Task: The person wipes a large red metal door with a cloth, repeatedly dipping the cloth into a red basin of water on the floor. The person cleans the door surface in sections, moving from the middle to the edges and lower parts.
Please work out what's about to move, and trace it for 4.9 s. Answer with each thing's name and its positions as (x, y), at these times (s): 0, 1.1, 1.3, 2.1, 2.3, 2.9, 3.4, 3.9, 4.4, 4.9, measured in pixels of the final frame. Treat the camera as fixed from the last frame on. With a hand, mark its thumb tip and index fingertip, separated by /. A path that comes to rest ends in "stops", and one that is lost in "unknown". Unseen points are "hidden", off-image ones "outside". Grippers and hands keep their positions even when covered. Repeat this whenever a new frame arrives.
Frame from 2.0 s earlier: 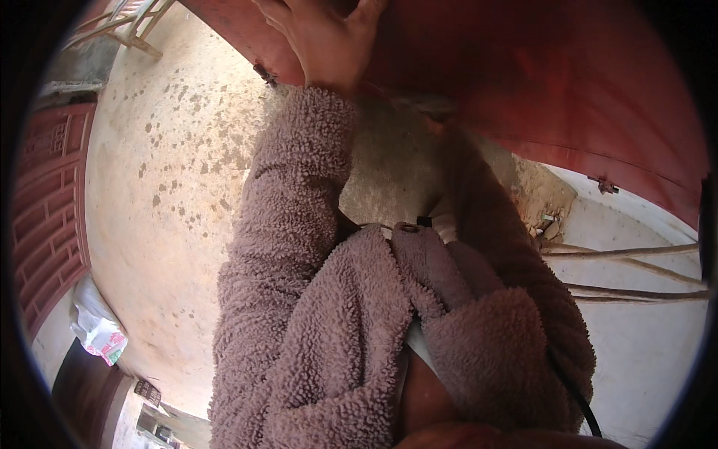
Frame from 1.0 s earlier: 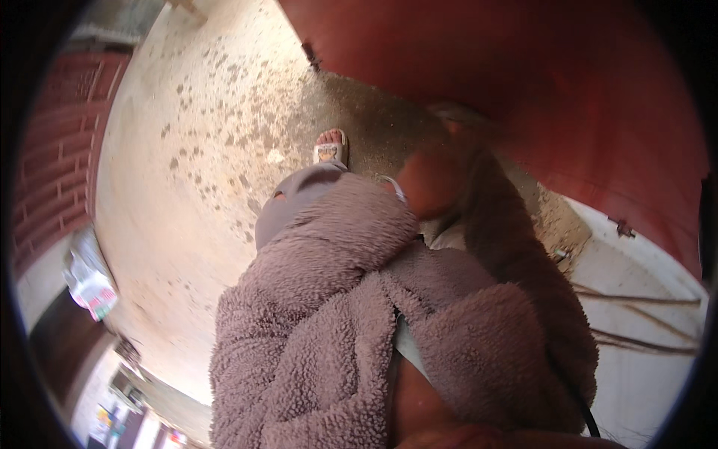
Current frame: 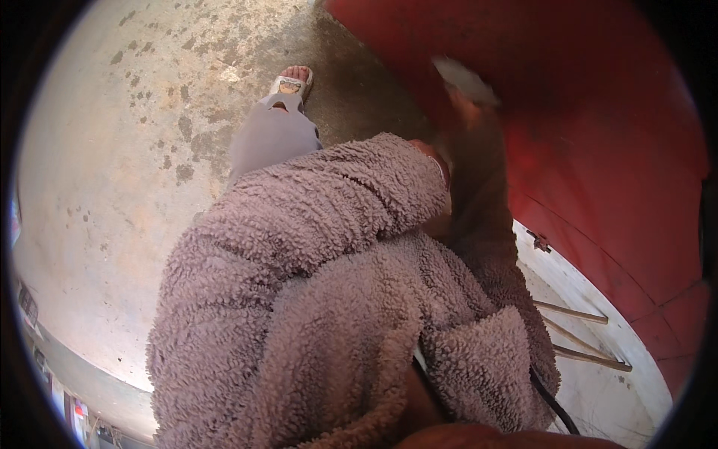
grey cleaning cloth: (466, 82) (438, 99) (383, 48) (382, 62) (352, 18) (494, 172) (411, 85) (445, 156) (444, 164) (445, 150)
left hand: (409, 194)/(412, 179) (409, 184)/(403, 172) (393, 174)/(385, 163) (389, 167)/(379, 152) (370, 164)/(361, 153) (399, 190)/(397, 179) (385, 203)/(390, 185) (395, 201)/(405, 183) (396, 194)/(405, 171) (391, 195)/(400, 172)
right hand: (452, 89)/(455, 74) (411, 95)/(416, 82) (357, 61)/(362, 48) (359, 58)/(363, 46) (340, 32)/(345, 21) (467, 152)/(476, 148) (428, 102)/(421, 98) (454, 155)/(450, 151) (456, 179)/(451, 175) (452, 164)/(453, 154)

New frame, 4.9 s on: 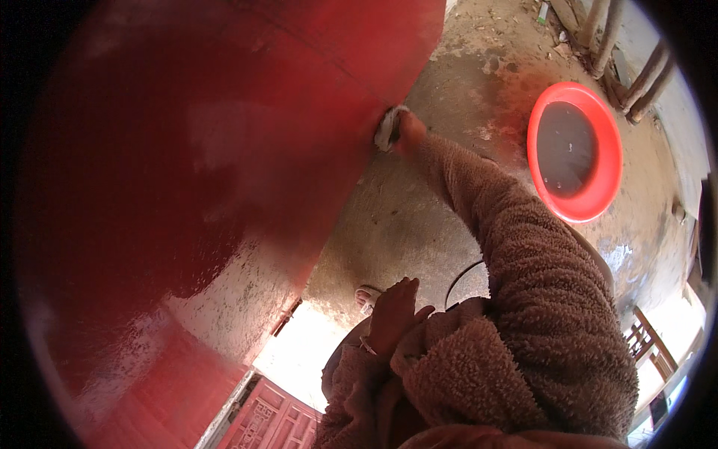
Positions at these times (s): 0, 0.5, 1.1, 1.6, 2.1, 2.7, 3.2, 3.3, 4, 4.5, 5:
grey cleaning cloth: (389, 128) (426, 60) (282, 100) (135, 60) (261, 104) (167, 335) (209, 308) (253, 293) (234, 318) (260, 269) (140, 337)
left hand: (433, 309)/(415, 279) (429, 307)/(411, 278) (412, 313)/(392, 287) (363, 385)/(343, 381) (344, 386)/(328, 386) (345, 387)/(334, 385) (348, 386)/(337, 385) (343, 386)/(332, 385) (345, 387)/(334, 386) (339, 388)/(330, 388) (339, 392)/(330, 391)
right hand: (405, 107)/(390, 108) (437, 46)/(430, 45) (294, 142)/(287, 80) (163, 94)/outside (273, 96)/(289, 53) (205, 331)/(151, 357) (241, 305)/(188, 311) (276, 275)/(234, 293) (248, 298)/(204, 311) (268, 290)/(232, 304) (208, 323)/(176, 341)

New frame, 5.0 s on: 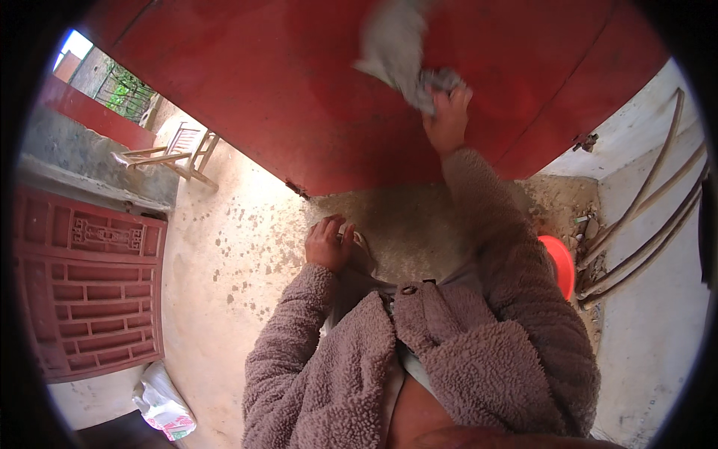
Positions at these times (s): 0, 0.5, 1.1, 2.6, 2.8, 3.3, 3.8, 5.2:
grey cleaning cloth: (408, 56) (397, 197) (439, 197) (394, 101) (376, 57) (280, 68) outside hidden
left hand: (350, 227)/(343, 221) (380, 204)/(369, 186) (405, 194)/(427, 198) (431, 215)/(420, 212) (430, 216)/(420, 201) (429, 223)/(418, 216) (429, 225)/(419, 216) (429, 234)/(420, 223)
right hand: (432, 104)/(431, 84) (421, 203)/(417, 182) (437, 192)/(440, 175) (410, 123)/(401, 121) (401, 63)/(384, 55) (305, 85)/(294, 89) (182, 13)/(162, 15) (589, 0)/outside

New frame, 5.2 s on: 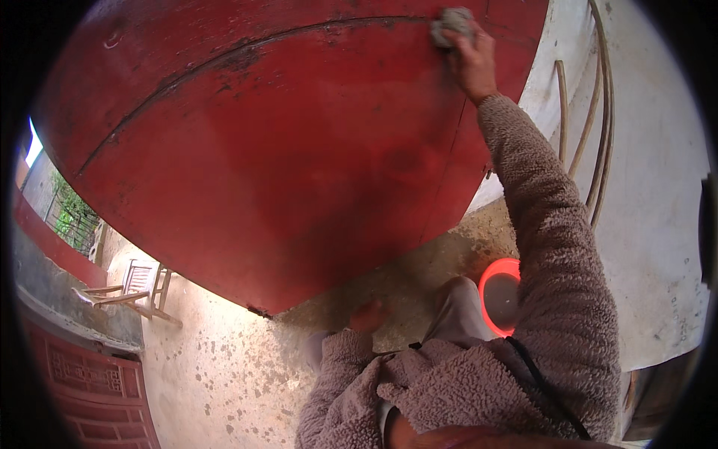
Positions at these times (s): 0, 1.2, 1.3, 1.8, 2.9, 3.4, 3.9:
grey cleaning cloth: (452, 28) (508, 41) (534, 49) (540, 53) (488, 96) (452, 187) hidden
left hand: (391, 311)/(379, 306) (401, 320)/(387, 315) (403, 320)/(391, 314) (409, 319)/(395, 315) (410, 323)/(397, 317) (417, 322)/(404, 315) (418, 329)/(405, 318)
right hand: (454, 49)/(446, 29) (515, 51)/(516, 37) (528, 57)/(530, 45) (531, 54)/(529, 46) (482, 105)/(486, 85) (450, 189)/(454, 176) (506, 111)/(512, 105)

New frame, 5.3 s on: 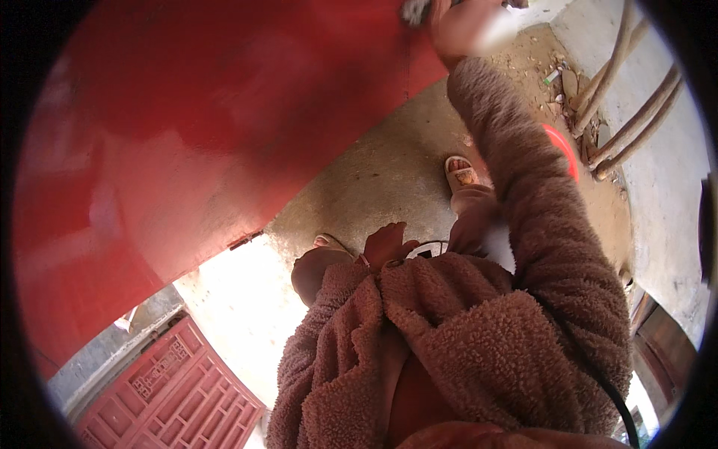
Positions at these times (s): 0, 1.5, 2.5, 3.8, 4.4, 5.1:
grey cleaning cloth: (416, 11) (252, 218) (315, 171) hidden hidden (169, 47)
left hand: (415, 243)/(401, 223) (252, 195)/(258, 185) (310, 144)/(315, 137) unknown
right hand: outside (359, 182)/(351, 155) (398, 243)/(387, 231) (357, 217)/(349, 205) (358, 224)/(352, 216) (351, 223)/(348, 216)

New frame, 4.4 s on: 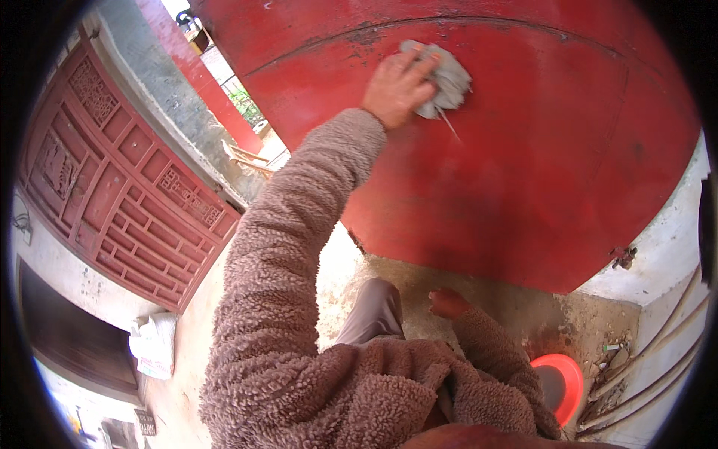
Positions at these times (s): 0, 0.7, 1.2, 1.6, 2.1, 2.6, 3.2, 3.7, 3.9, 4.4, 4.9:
grey cleaning cloth: (440, 79) (496, 139) (518, 186) (477, 102) (472, 207) (438, 258) (557, 87) (364, 70) (283, 28) (296, 135) (227, 51)
left hand: (414, 89)/(421, 83) (473, 136)/(484, 131) (502, 191)/(515, 186) (458, 124)/(470, 109) (467, 214)/(476, 203) (430, 274)/(435, 260) (432, 306)/(435, 298) (427, 297)/(427, 292) (423, 293)/(423, 288) (413, 292)/(411, 285) (409, 293)/(407, 286)
right hand: (434, 306)/(434, 300) (427, 304)/(429, 301) (423, 306)/(424, 306) (425, 309)/(429, 307) (465, 251)/(486, 234) (428, 273)/(442, 253) (567, 113)/(570, 66) (387, 73)/(362, 63) (295, 5)/(274, 6) (308, 124)/(301, 129) (245, 55)/(238, 53)

